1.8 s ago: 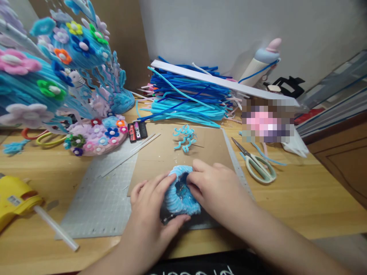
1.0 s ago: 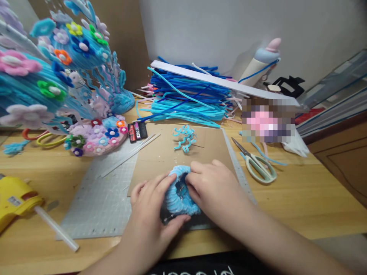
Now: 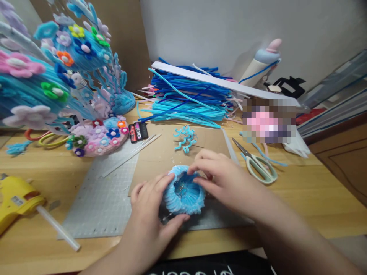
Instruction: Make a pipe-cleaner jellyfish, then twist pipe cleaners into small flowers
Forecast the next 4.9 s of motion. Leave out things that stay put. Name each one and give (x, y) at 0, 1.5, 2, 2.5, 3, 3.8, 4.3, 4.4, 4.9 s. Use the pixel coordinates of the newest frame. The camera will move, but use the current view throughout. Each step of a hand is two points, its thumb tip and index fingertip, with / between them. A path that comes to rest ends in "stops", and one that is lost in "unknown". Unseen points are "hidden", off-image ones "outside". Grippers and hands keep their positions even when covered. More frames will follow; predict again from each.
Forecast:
light blue pipe-cleaner jellyfish dome: (184, 191) (188, 188) (188, 180) (188, 191) (188, 191) (188, 191) (186, 193) (184, 195) (187, 197)
left hand: (180, 210)/(175, 178) (162, 191)/(168, 191) (166, 185)/(177, 171) (180, 203)/(178, 186) (186, 218)/(180, 180) (178, 215)/(190, 195) (161, 223)/(188, 224) (156, 224)/(178, 227) (167, 223)/(175, 222)
right hand: (196, 177)/(189, 178) (213, 195)/(209, 183) (211, 200)/(205, 202) (214, 198)/(209, 203) (202, 224)/(204, 221) (216, 198)/(212, 196) (200, 209)/(192, 180) (199, 209)/(191, 181) (226, 161)/(218, 156)

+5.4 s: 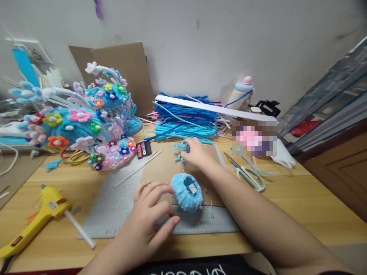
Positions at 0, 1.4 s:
curly blue pipe-cleaner tentacle bunch: (181, 151) (190, 217)
left hand: (171, 213)/(174, 219) (177, 202)/(177, 192)
right hand: (183, 152)/(182, 144) (198, 206)/(196, 173)

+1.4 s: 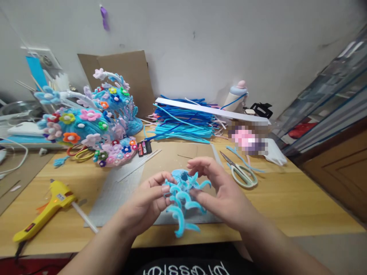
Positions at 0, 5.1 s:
curly blue pipe-cleaner tentacle bunch: (185, 200) (208, 245)
right hand: (192, 191)/(190, 164) (204, 226)/(195, 224)

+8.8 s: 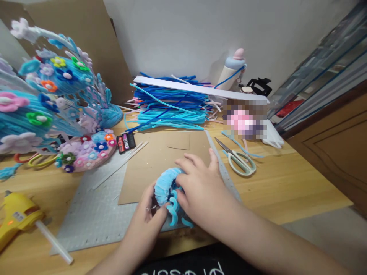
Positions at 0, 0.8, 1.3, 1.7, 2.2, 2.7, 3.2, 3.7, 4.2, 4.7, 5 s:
curly blue pipe-cleaner tentacle bunch: (175, 209) (177, 206) (176, 203) (176, 194) (182, 185) (181, 179) (172, 182) (174, 181) (176, 180) (175, 174) (176, 177)
left hand: (170, 199)/(166, 180) (169, 202)/(169, 182) (170, 201)/(168, 181) (168, 196)/(168, 177) (166, 194)/(164, 175) (164, 192)/(163, 173) (160, 195)/(162, 176) (163, 197)/(161, 179) (165, 196)/(161, 178) stops
right hand: (179, 188)/(179, 189) (180, 188)/(181, 190) (182, 183)/(181, 180) (180, 185)/(171, 160) (178, 186)/(172, 162) (180, 176)/(179, 153) (189, 201)/(176, 190) (179, 190)/(176, 190) (177, 188)/(179, 192) stops

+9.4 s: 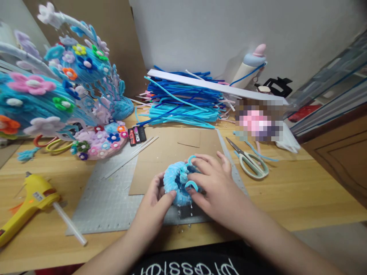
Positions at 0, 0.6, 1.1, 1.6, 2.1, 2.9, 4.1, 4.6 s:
light blue pipe-cleaner jellyfish dome: (179, 184) (180, 184) (182, 185) (183, 182) (189, 164) (186, 169) stops
curly blue pipe-cleaner tentacle bunch: (188, 176) (191, 175) (196, 180) (193, 188) (184, 152) (179, 163) stops
left hand: (178, 188)/(173, 173) (178, 186)/(173, 173) (175, 190)/(169, 166) (167, 192)/(167, 160) (175, 172)/(183, 159) (174, 171)/(184, 169) (176, 169)/(182, 169) (178, 168)/(181, 169)
right hand: (190, 187)/(189, 188) (194, 188)/(191, 180) (235, 169)/(222, 161) (204, 167)/(190, 161) (200, 147)/(187, 147) (199, 155)/(188, 145) stops

